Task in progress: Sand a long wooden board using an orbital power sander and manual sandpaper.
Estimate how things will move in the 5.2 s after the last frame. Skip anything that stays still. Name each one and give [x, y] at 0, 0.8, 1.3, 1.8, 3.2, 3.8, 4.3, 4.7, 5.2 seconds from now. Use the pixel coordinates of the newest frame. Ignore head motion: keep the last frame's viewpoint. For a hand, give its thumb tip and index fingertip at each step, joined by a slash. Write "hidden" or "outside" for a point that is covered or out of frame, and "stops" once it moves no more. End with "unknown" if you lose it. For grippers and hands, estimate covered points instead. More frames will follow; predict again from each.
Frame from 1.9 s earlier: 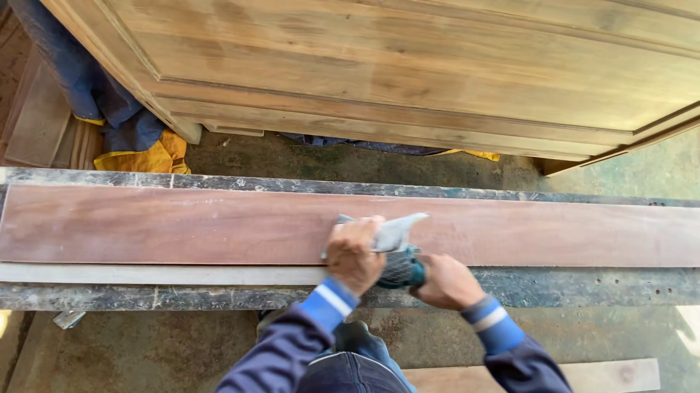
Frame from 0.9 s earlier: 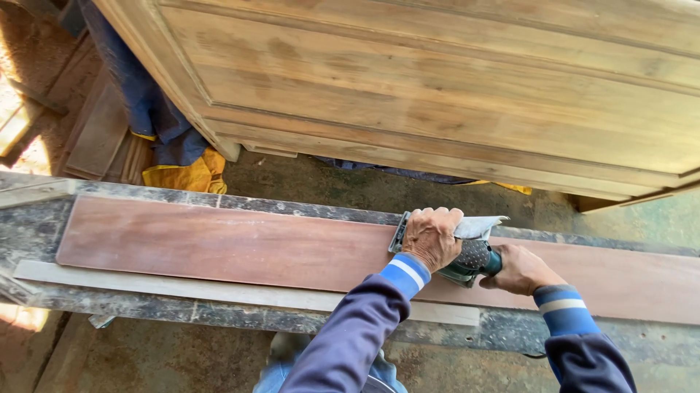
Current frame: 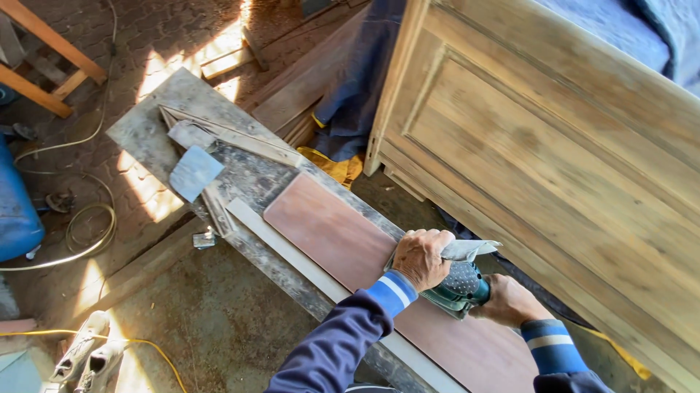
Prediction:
teal orbital power sander: [452, 284] [326, 186] [314, 182] [379, 255] outside [535, 378] [472, 336] [417, 288] [347, 236]
folded gray sandpaper sheet: [468, 250] [334, 150] [321, 143] [393, 210] outside [593, 381] [512, 317] [444, 258] [364, 200]
left hand: [448, 255]/[446, 244] [318, 159]/[318, 145] [304, 151]/[306, 139] [378, 212]/[377, 209] outside [561, 376]/[560, 360] [486, 318]/[487, 303] [422, 260]/[422, 249] [346, 206]/[344, 195]
right hand: [473, 316]/[477, 299] [341, 215]/[351, 203] [328, 210]/[339, 200] [390, 289]/[403, 279] outside outside/[570, 391] [491, 368]/[504, 345] [436, 317]/[448, 303] [364, 265]/[377, 253]

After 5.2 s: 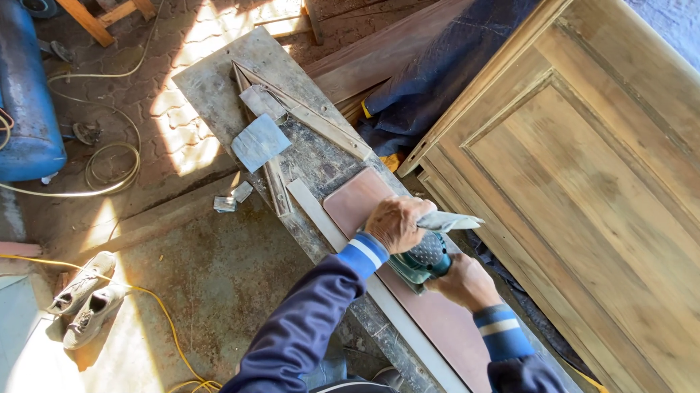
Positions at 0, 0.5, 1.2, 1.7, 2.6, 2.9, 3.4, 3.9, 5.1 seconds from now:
teal orbital power sander: [418, 253] [362, 209] [460, 337] outside outside outside [499, 385] [440, 314] [343, 233]
folded gray sandpaper sheet: [448, 222] [379, 159] [471, 286] outside outside outside [542, 364] [468, 276] [325, 167]
left hand: [426, 224]/[427, 212] [356, 167]/[356, 162] [460, 284]/[463, 275] outside outside outside [514, 358]/[516, 349] [446, 275]/[449, 265] [320, 175]/[299, 170]
right hand: [429, 286]/[441, 276] [373, 242]/[377, 230] [479, 384]/[481, 368] outside outside outside outside [445, 348]/[454, 331] [381, 285]/[384, 277]

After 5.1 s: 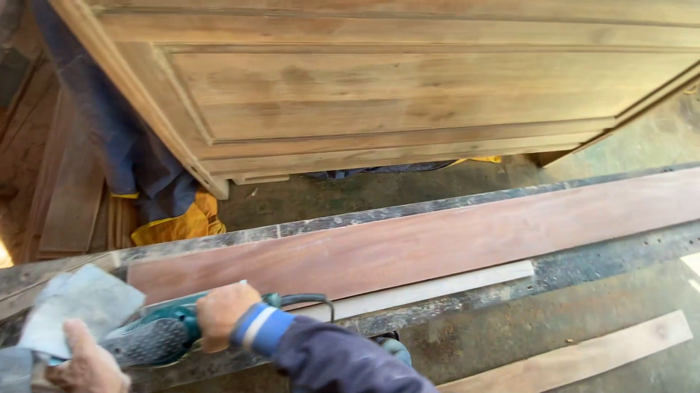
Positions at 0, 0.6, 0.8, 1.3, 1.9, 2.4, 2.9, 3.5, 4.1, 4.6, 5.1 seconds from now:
teal orbital power sander: [153, 336] [488, 225] [530, 211] [516, 208] [448, 214] [351, 228] [254, 244] [145, 273] [219, 290] [505, 248] [515, 233]
folded gray sandpaper sheet: [82, 309] [451, 182] [504, 173] [537, 178] [454, 185] [340, 199] [230, 214] [121, 241] [162, 259] [487, 201] [541, 201]
left hand: [77, 324]/[64, 339] [443, 193]/[450, 205] [490, 183]/[481, 189] [521, 191]/[514, 184] [441, 199]/[432, 190] [329, 214]/[318, 201] [218, 229]/[210, 220] [102, 254]/[101, 247] [152, 272]/[154, 265] [472, 211]/[469, 210] [520, 205]/[515, 206]
right hand: [214, 337]/[217, 324] [523, 238]/[516, 222] [559, 227]/[542, 203] [547, 220]/[541, 206] [479, 223]/[475, 207] [387, 233]/[382, 217] [290, 251]/[288, 234] [189, 273]/[190, 262] [271, 301]/[274, 289] [536, 264]/[533, 250] [547, 249]/[543, 231]

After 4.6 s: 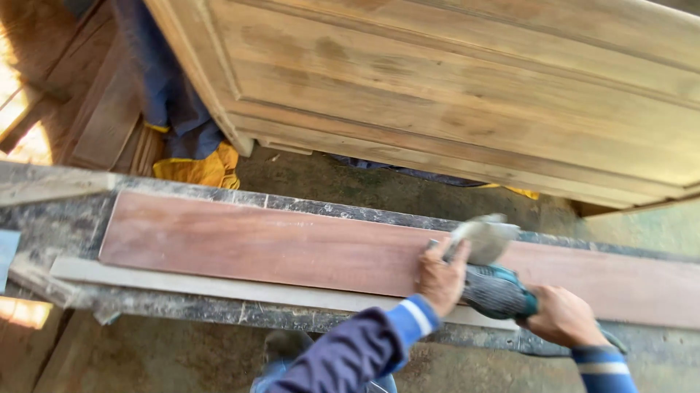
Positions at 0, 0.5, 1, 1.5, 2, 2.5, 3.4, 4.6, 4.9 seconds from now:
teal orbital power sander: [489, 290] [506, 278] [441, 263] [342, 248] [232, 232] [112, 241] [486, 305] [400, 300] [325, 289]
folded gray sandpaper sheet: [483, 237] [541, 255] [459, 237] [342, 213] [220, 191] [90, 196] [465, 250] [400, 271] [316, 254]
left hand: [463, 242]/[463, 240] [517, 252]/[512, 251] [441, 245]/[436, 237] [326, 219]/[321, 216] [204, 199]/[201, 196] [85, 227]/[75, 208] [452, 257]/[454, 266] [384, 278]/[380, 268] [301, 262]/[296, 254]
right hand: [517, 317]/[520, 302] [535, 306]/[539, 286] [471, 289]/[470, 265] [379, 268]/[381, 248] [264, 249]/[268, 234] [144, 262]/[159, 250] [516, 329]/[514, 311] [431, 322]/[434, 302] [356, 311]/[362, 289]

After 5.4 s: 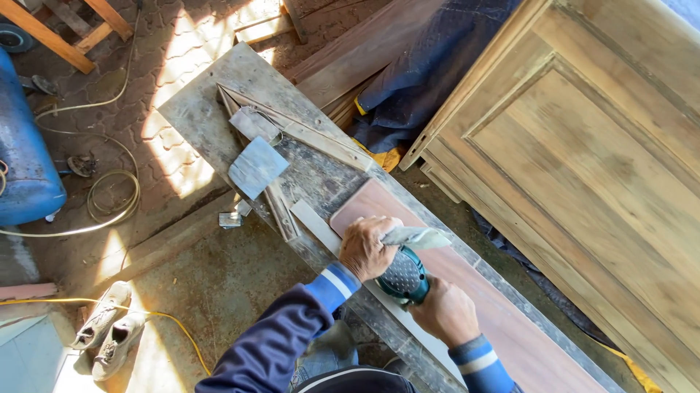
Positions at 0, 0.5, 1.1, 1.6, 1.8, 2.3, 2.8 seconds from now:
teal orbital power sander: [399, 273] [348, 215] [422, 310] [357, 231] [351, 222] [452, 320] [372, 216]
folded gray sandpaper sheet: [417, 237] [365, 172] [440, 283] [368, 192] [367, 181] [483, 294] [387, 176]
left hand: [398, 234]/[397, 226] [350, 170]/[349, 170] [416, 279]/[417, 266] [354, 187]/[352, 188] [352, 184]/[349, 179] [458, 286]/[456, 279] [371, 175]/[368, 177]
right hand: [410, 302]/[420, 292] [366, 248]/[375, 240] [437, 352]/[451, 329] [370, 261]/[382, 251] [367, 256]/[376, 248] [464, 360]/[474, 348] [384, 247]/[394, 236]

